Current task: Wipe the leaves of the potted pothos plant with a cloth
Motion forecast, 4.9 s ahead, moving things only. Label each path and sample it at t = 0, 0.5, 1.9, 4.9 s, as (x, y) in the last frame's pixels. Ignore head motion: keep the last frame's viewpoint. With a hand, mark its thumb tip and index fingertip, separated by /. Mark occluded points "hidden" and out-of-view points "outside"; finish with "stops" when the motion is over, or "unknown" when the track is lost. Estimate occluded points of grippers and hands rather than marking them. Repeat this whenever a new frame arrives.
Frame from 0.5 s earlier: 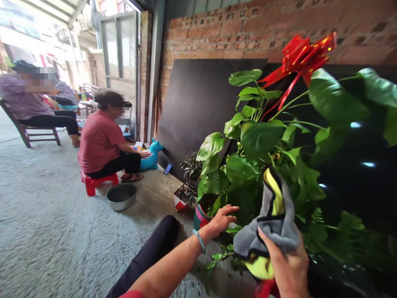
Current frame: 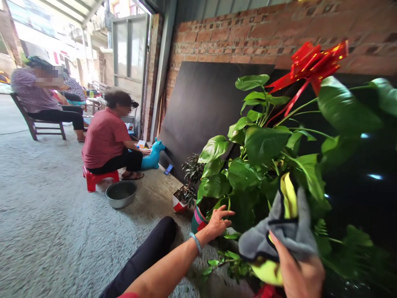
grey and yellow cloth: hidden (278, 213) (246, 186) (260, 205)

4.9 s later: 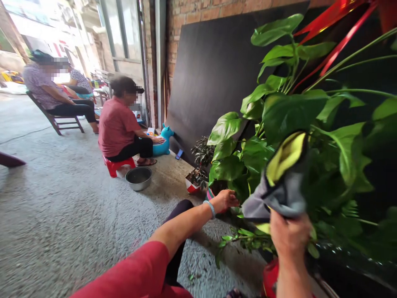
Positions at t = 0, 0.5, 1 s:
grey and yellow cloth: (279, 187) (273, 182) (302, 190)
left hand: (233, 191)/(234, 192) (220, 173)/(221, 174) unknown
right hand: (270, 207)/(269, 207) (269, 195)/(273, 191) (302, 203)/(302, 197)

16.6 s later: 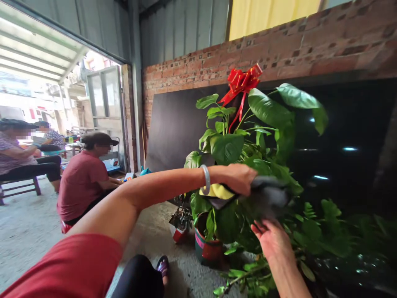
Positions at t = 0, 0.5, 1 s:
grey and yellow cloth: (254, 195) (242, 192) (245, 190)
left hand: (247, 193)/(252, 187) (238, 194)/(241, 186) (242, 204)/(241, 194)
right hand: (259, 216)/(266, 219) (247, 227)/(251, 225) (259, 233)/(263, 225)

